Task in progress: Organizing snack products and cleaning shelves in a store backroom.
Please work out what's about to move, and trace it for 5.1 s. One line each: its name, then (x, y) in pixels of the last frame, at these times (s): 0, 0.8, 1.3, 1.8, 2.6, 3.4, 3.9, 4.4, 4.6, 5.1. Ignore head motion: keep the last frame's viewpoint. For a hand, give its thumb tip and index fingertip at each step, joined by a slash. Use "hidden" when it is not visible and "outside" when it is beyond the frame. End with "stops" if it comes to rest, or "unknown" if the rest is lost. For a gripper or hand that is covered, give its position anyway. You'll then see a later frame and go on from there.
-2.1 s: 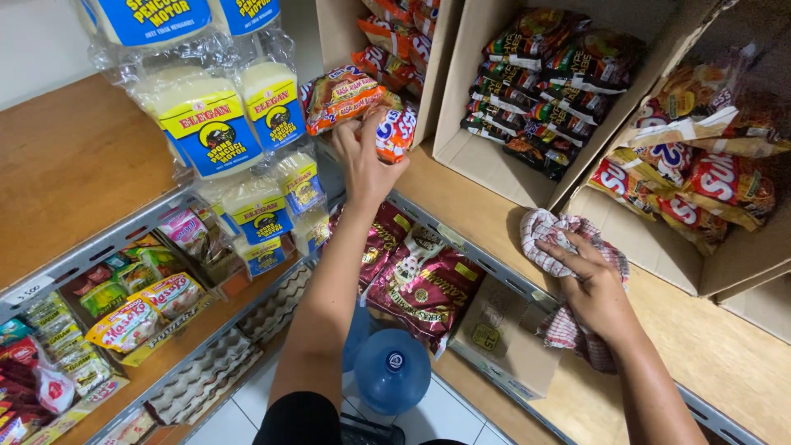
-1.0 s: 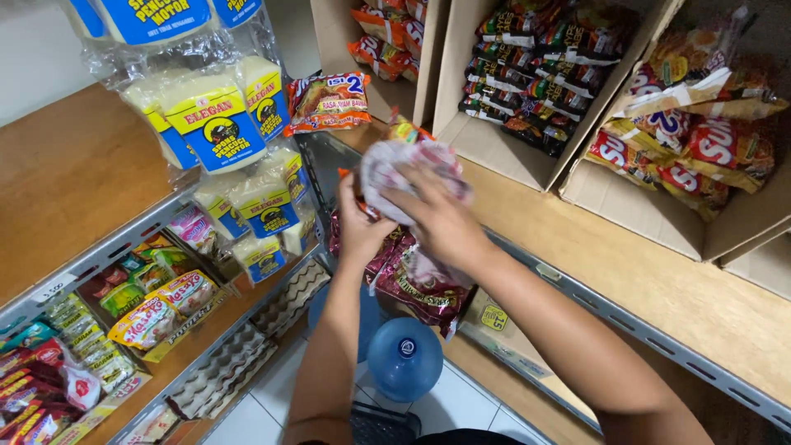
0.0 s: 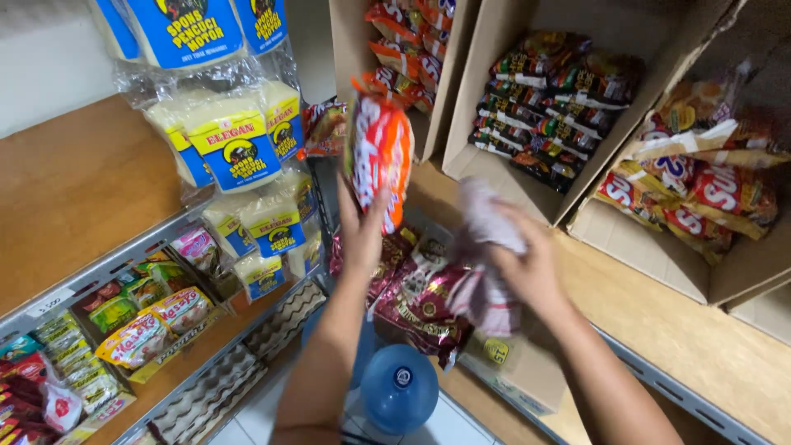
orange Sukses instant noodle packet: (378, 155) outside outside hidden hidden hidden hidden hidden hidden hidden
orange Sukses instant noodle packet: (324, 129) (324, 129) (324, 129) (324, 129) (417, 207) (394, 301) (360, 227) (417, 192) (373, 107) outside
red and white checkered cloth: (484, 257) (523, 257) (534, 257) (541, 252) (508, 242) (458, 331) (421, 284) (461, 280) (506, 308) (513, 308)
left hand: (386, 188)/(348, 154) outside outside (409, 82)/(382, 33) (420, 247)/(419, 192) (363, 284)/(336, 261) (427, 293)/(362, 252) (421, 227)/(420, 211) (369, 136)/(382, 116) outside
right hand: (492, 246)/(493, 205) (513, 286)/(509, 239) (519, 286)/(513, 240) (530, 273)/(526, 233) (502, 254)/(509, 218) (416, 303)/(416, 260) (437, 302)/(425, 271) (474, 286)/(464, 259) (529, 317)/(523, 292) (532, 318)/(529, 293)

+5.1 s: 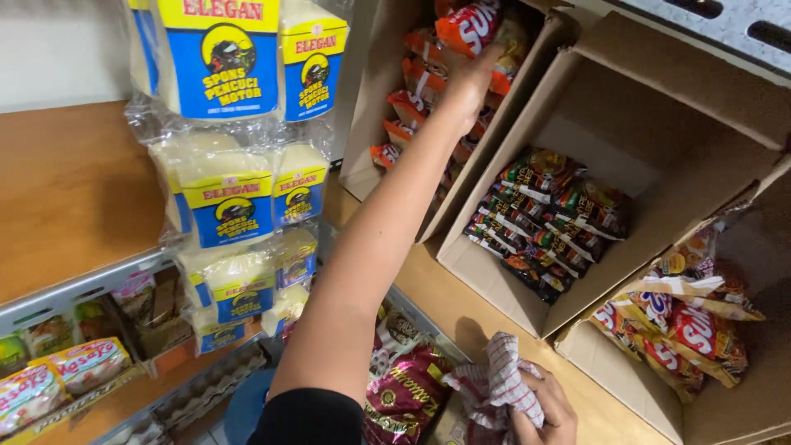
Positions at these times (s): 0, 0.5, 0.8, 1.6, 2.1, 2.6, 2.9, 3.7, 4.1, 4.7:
orange Sukses instant noodle packet: (476, 30) (485, 16) (467, 18) (475, 33) (458, 29) (454, 20) (465, 36) hidden hidden hidden
red and white checkered cloth: (497, 389) (495, 386) (501, 386) (546, 315) (522, 149) (528, 158) (529, 164) (353, 199) (369, 217) (419, 250)
left hand: (494, 49)/(445, 46) (507, 33)/(495, 24) (477, 27)/(468, 29) (463, 41)/(459, 34) (471, 44)/(454, 40) (498, 39)/(477, 24) (484, 58)/(492, 45) (381, 264)/(359, 237) (386, 264)/(357, 236) (390, 250)/(377, 220)
right hand: (515, 404)/(515, 376) (510, 407)/(511, 376) (512, 408)/(516, 377) (537, 285)/(576, 266) (512, 51)/(537, 16) (510, 72)/(540, 29) (511, 68)/(542, 28) (349, 200)/(346, 171) (368, 209)/(354, 184) (412, 290)/(411, 252)

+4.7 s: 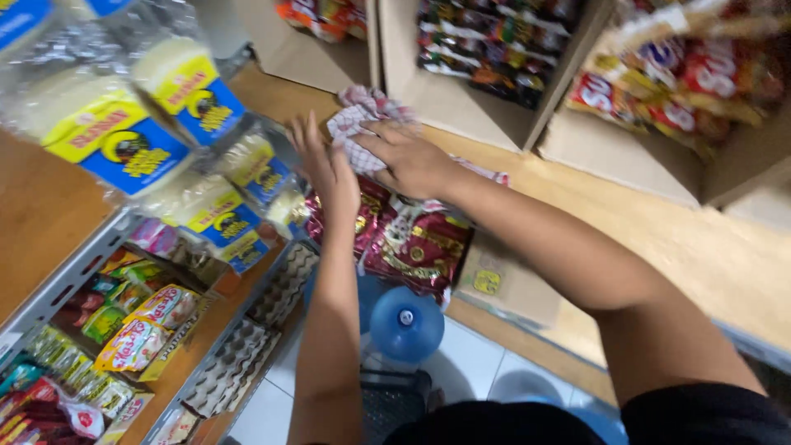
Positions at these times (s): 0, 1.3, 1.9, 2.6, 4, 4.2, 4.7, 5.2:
red and white checkered cloth: (365, 130) (668, 431) (619, 340) hidden (578, 434) (588, 435) (717, 442) (628, 423)
YOU-C1000 cardboard box: hidden outside outside outside outside outside outside (736, 423)
shallow cardboard tray of clear plastic packs: hidden outside outside outside outside outside outside (754, 386)
left hand: (338, 142)/(312, 115) (571, 273)/(571, 260) outside outside (567, 404)/(568, 398) (583, 392)/(586, 401) (752, 405)/(720, 371) (640, 378)/(620, 349)
right hand: (376, 174)/(357, 135) (700, 415)/(697, 395) (594, 321)/(635, 319) (587, 277)/(586, 276) outside outside outside (774, 390)/(767, 388)

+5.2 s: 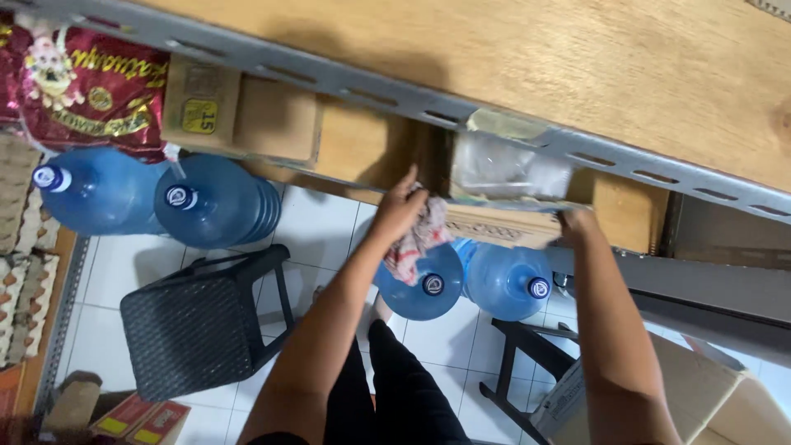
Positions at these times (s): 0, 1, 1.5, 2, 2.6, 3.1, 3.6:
red and white checkered cloth: (418, 237) (334, 255) (307, 313) (388, 308) (465, 297) (512, 133) (427, 161)
YOU-C1000 cardboard box: (501, 210) (424, 170) (437, 147) stops
shallow cardboard tray of clear plastic packs: (513, 171) (440, 137) (458, 136) (620, 187) (591, 174) stops
left hand: (424, 192)/(414, 167) (319, 218)/(324, 204) (295, 278)/(306, 269) (370, 275)/(378, 265) (439, 271)/(449, 262) (452, 194)/(415, 163) (422, 193)/(416, 172)
right hand: (557, 167)/(554, 167) (535, 137)/(523, 135) (523, 154)/(514, 152) (661, 222)/(652, 219) (588, 217)/(618, 184) (510, 121)/(511, 102) (457, 187)/(449, 172)

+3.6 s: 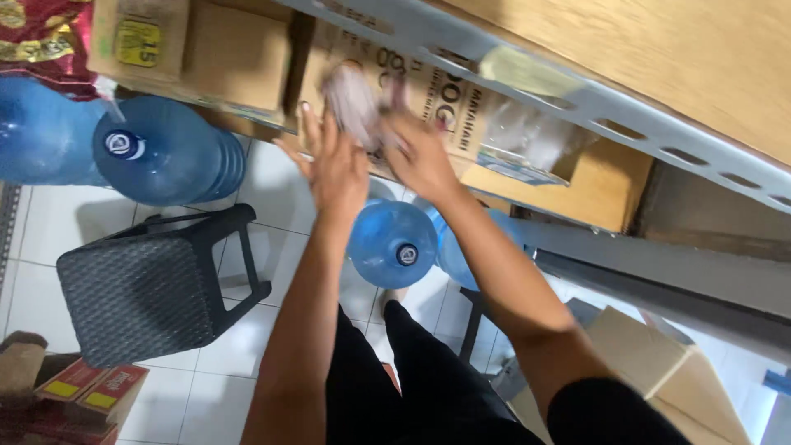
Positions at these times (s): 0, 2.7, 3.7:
red and white checkered cloth: (361, 105) (515, 181) (535, 366)
shallow cardboard tray of clear plastic packs: (529, 140) (306, 306) (434, 347)
left hand: (354, 145)/(348, 120) (208, 394)/(219, 356) (324, 338)/(347, 278)
right hand: (393, 141)/(386, 122) (500, 203)/(505, 189) (514, 319)/(511, 314)

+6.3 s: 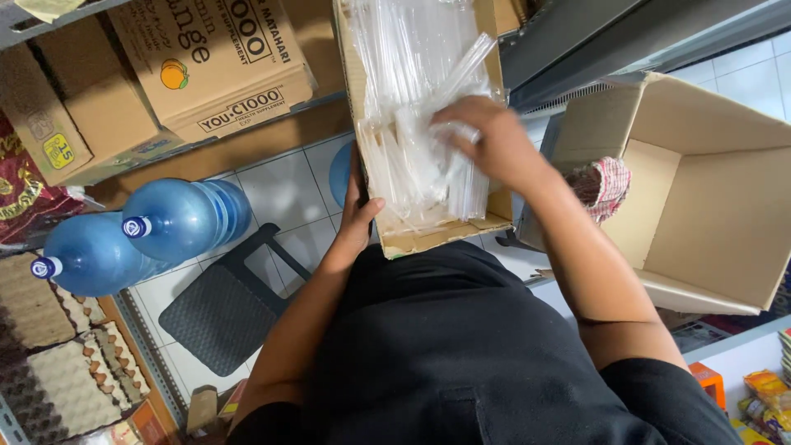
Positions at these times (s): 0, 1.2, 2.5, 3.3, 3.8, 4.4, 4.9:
shallow cardboard tray of clear plastic packs: (423, 117) (404, 116) (411, 124) (416, 122) (418, 121) (418, 122) (407, 120)
left hand: (381, 201)/(360, 141) (381, 202)/(350, 148) (377, 205)/(352, 155) (375, 212)/(360, 159) (380, 209)/(359, 152) stops
right hand: (442, 142)/(435, 122) (453, 154)/(470, 129) (437, 215)/(430, 170) (434, 88)/(456, 44) (408, 189)/(403, 147) (430, 141)/(449, 142) (448, 187)/(446, 158)

